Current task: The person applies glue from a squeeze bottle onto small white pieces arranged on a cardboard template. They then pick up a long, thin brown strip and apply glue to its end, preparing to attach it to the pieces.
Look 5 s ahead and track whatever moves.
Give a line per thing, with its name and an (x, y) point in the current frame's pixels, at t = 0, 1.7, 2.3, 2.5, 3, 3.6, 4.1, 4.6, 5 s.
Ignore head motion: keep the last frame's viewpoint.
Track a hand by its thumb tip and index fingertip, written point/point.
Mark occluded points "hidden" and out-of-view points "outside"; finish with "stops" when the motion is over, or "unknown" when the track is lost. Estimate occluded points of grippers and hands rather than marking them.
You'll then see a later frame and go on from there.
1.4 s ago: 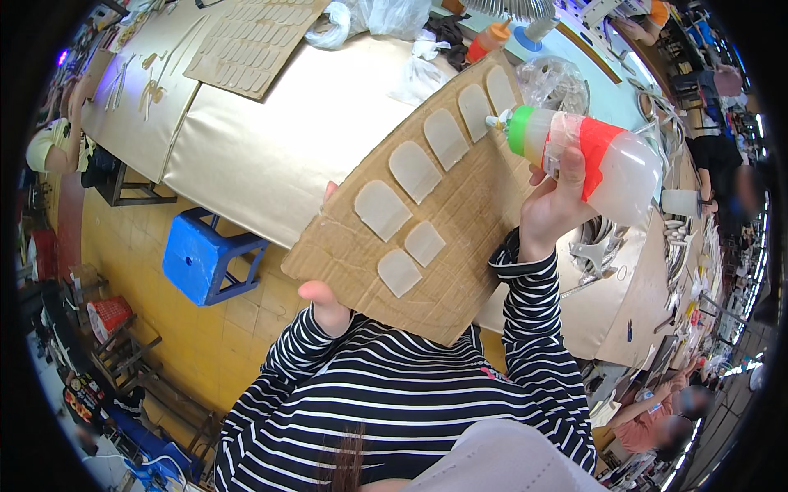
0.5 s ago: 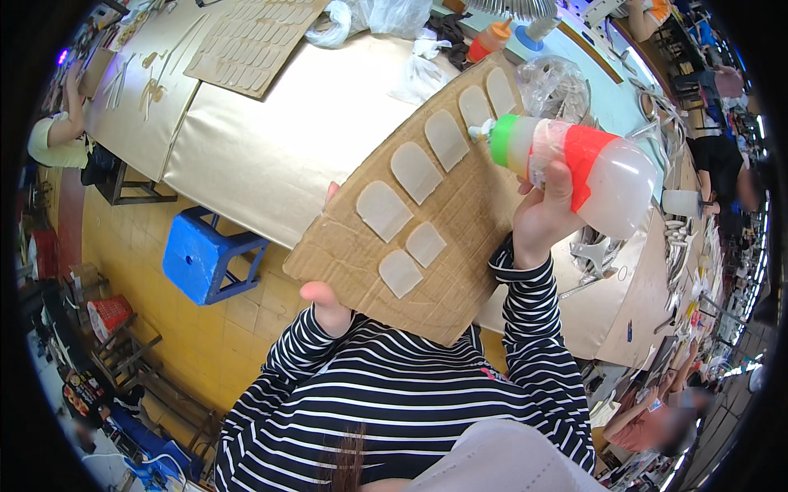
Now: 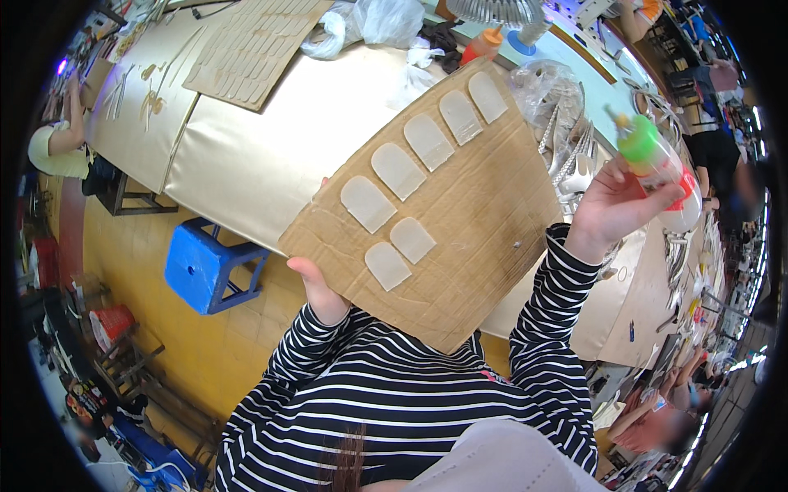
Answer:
cardboard sheet with seven white pieces: (425, 212) (433, 219) (436, 216) (434, 214) (429, 211) (423, 208) (333, 161) (264, 158) (264, 158)
glue bottle with green cap and red label: (659, 170) (593, 162) (605, 152) (591, 159) (605, 148) (596, 160) (576, 228) (475, 207) (475, 207)
left hand: (286, 257)/(326, 185) (301, 294)/(336, 201) (305, 289)/(338, 196) unknown
right hand: (680, 189)/(658, 148) (590, 150)/(599, 141) (595, 141)/(603, 134) (590, 143)/(599, 137) (593, 135)/(607, 126) (600, 161)/(611, 145) (579, 230)/(579, 215) (510, 194)/(537, 164) (592, 231)/(612, 229)

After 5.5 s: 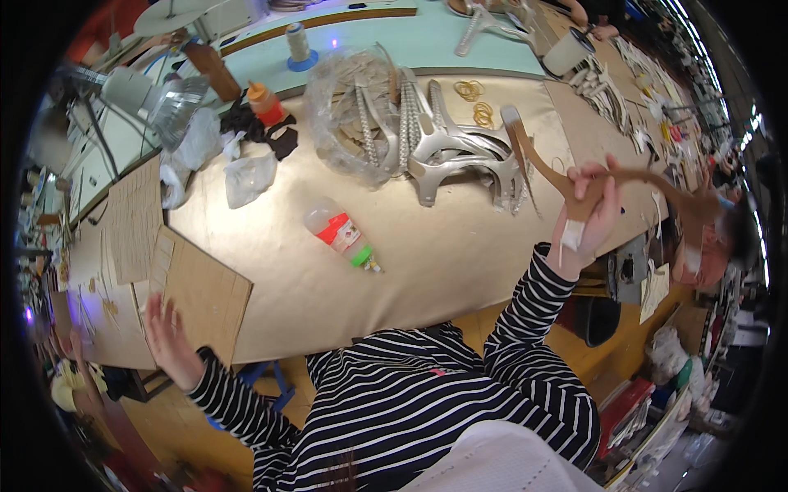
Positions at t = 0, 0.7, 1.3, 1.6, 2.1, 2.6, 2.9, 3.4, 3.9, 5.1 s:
glue bottle with green cap and red label: (341, 234) (341, 234) (341, 234) (341, 234) (337, 228) (362, 208) stops
brown and silver sandal strap with white tabs: (585, 199) (367, 287) (286, 333) (253, 340) (266, 349) (290, 318) (302, 319) (311, 304) (316, 292) (322, 257)
left hand: (155, 318)/(152, 296) (276, 260)/(237, 236) (227, 268)/(231, 250) (209, 263)/(214, 247) (231, 271)/(236, 254) (255, 271)/(250, 253) (260, 266)/(263, 248) (246, 219)/(231, 196) (132, 198)/(127, 197) (96, 223)/(92, 225)
right hand: (606, 176)/(601, 153) (410, 224)/(384, 210) (309, 325)/(296, 311) (310, 320)/(274, 314) (340, 243)/(341, 199) (363, 223)/(369, 184) (325, 281)/(313, 254) (305, 276)/(306, 276) (315, 250)/(315, 253) (304, 223)/(307, 223)

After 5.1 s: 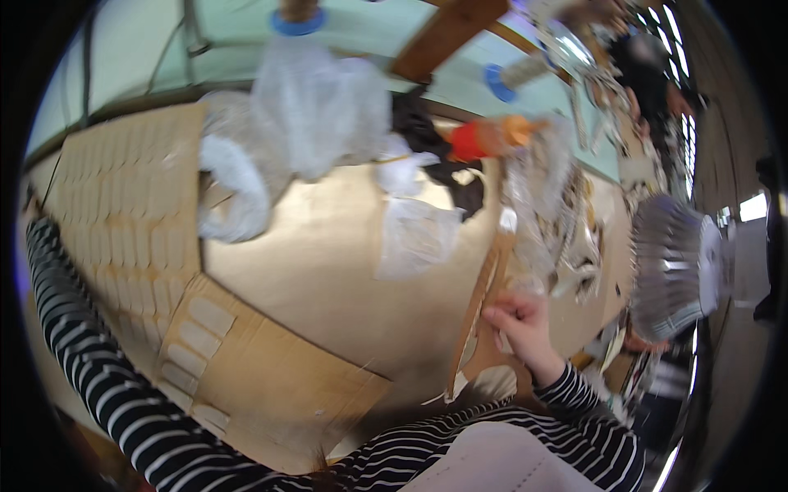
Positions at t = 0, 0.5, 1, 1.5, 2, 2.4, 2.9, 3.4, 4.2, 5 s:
brown and silver sandal strap with white tabs: (486, 351) (508, 365) (513, 367) (510, 404) (525, 399) (482, 378) (469, 368) stops
brown and silver sandal strap with wide beige end: (608, 120) (608, 120) (608, 120) (608, 120) (608, 120) (608, 120) (608, 120) (608, 120) (661, 168) (689, 271)
right hand: (486, 317)/(479, 313) (505, 330)/(496, 320) (516, 329)/(502, 315) (511, 381)/(498, 370) (523, 388)/(511, 378) (488, 378)/(476, 360) (601, 313)/(603, 297) (587, 148)/(595, 137) (717, 199)/(709, 185) (749, 264)/(741, 248)

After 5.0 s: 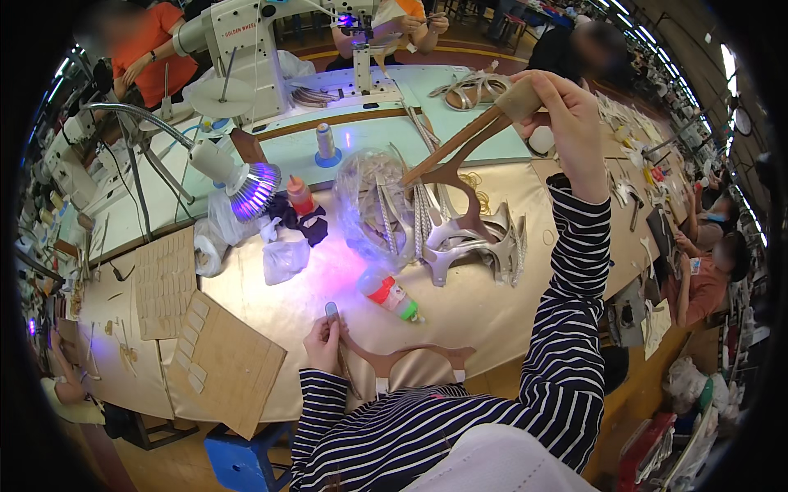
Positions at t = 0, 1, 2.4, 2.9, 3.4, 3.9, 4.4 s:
glue bottle with green cap and red label: (389, 295) (389, 295) (389, 295) (389, 295) (389, 295) (384, 293) (444, 266)
brown and silver sandal strap with white tabs: (382, 364) hidden (380, 360) (373, 363) (371, 362) (352, 363) (349, 365)
brown and silver sandal strap with wide beige end: (449, 172) (442, 189) (474, 183) (439, 83) (490, 45) stops
right hand: (539, 77)/(513, 81) (524, 91)/(498, 99) (556, 92)/(539, 88) (520, 68)/(509, 65) (508, 144)/(512, 140) (378, 300)/(392, 276) (418, 306)/(421, 230)

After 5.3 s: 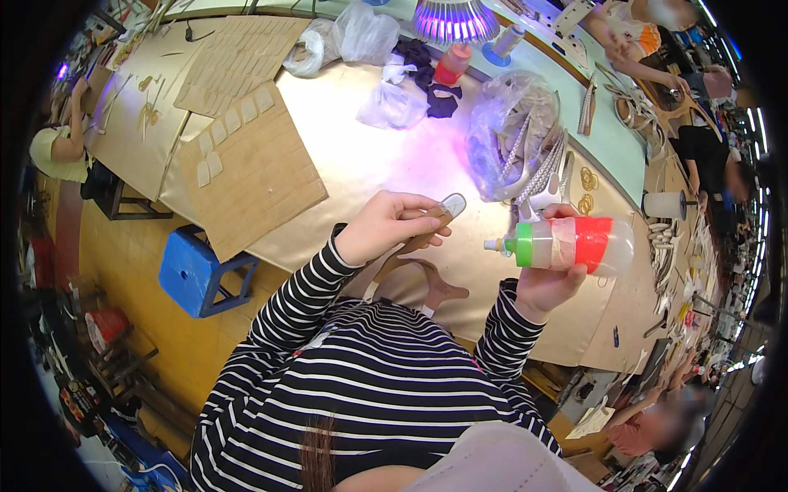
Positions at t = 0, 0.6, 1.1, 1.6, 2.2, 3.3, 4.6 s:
glue bottle with green cap and red label: (570, 245) (540, 239) (511, 257) (512, 255) stops
brown and silver sandal strap with white tabs: (396, 262) (402, 213) (407, 197) (430, 174) (457, 188) (425, 176) (425, 180)
left hand: (436, 220)/(445, 213) (414, 133)/(424, 128) (417, 121)/(428, 118) (455, 103)/(459, 101) (483, 108)/(489, 108) (451, 120)/(454, 113) (454, 127)/(448, 103)
right hand: (578, 270)/(576, 206) (555, 253)/(537, 217) (525, 268)/(508, 241) (531, 264)/(507, 239) stops

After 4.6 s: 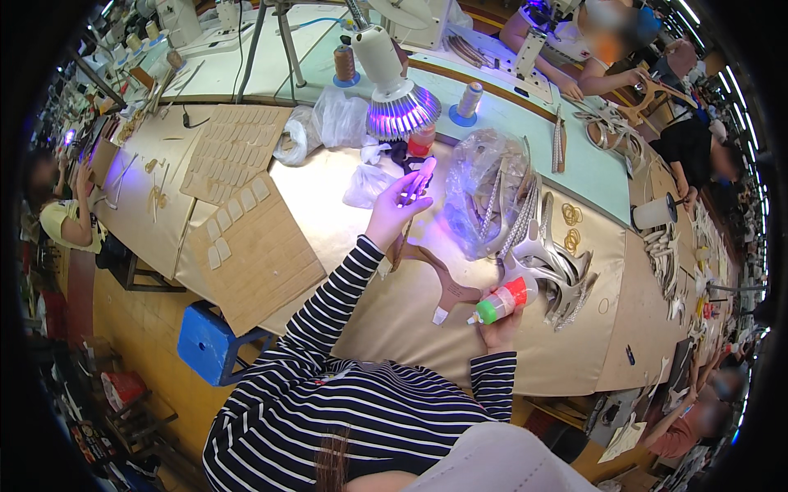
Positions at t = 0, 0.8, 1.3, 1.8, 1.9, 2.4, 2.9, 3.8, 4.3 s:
brown and silver sandal strap with white tabs: (410, 251) (419, 253) (442, 276) (398, 261) (394, 261) (395, 264) (424, 268) (390, 246) (391, 246)
left hand: (428, 198)/(421, 176) (419, 216)/(417, 204) (433, 249)/(434, 243) (399, 204)/(402, 197) (392, 202)/(398, 198) (407, 225)/(407, 216) (410, 298)/(413, 295) (394, 218)/(397, 214) (394, 206)/(395, 195)

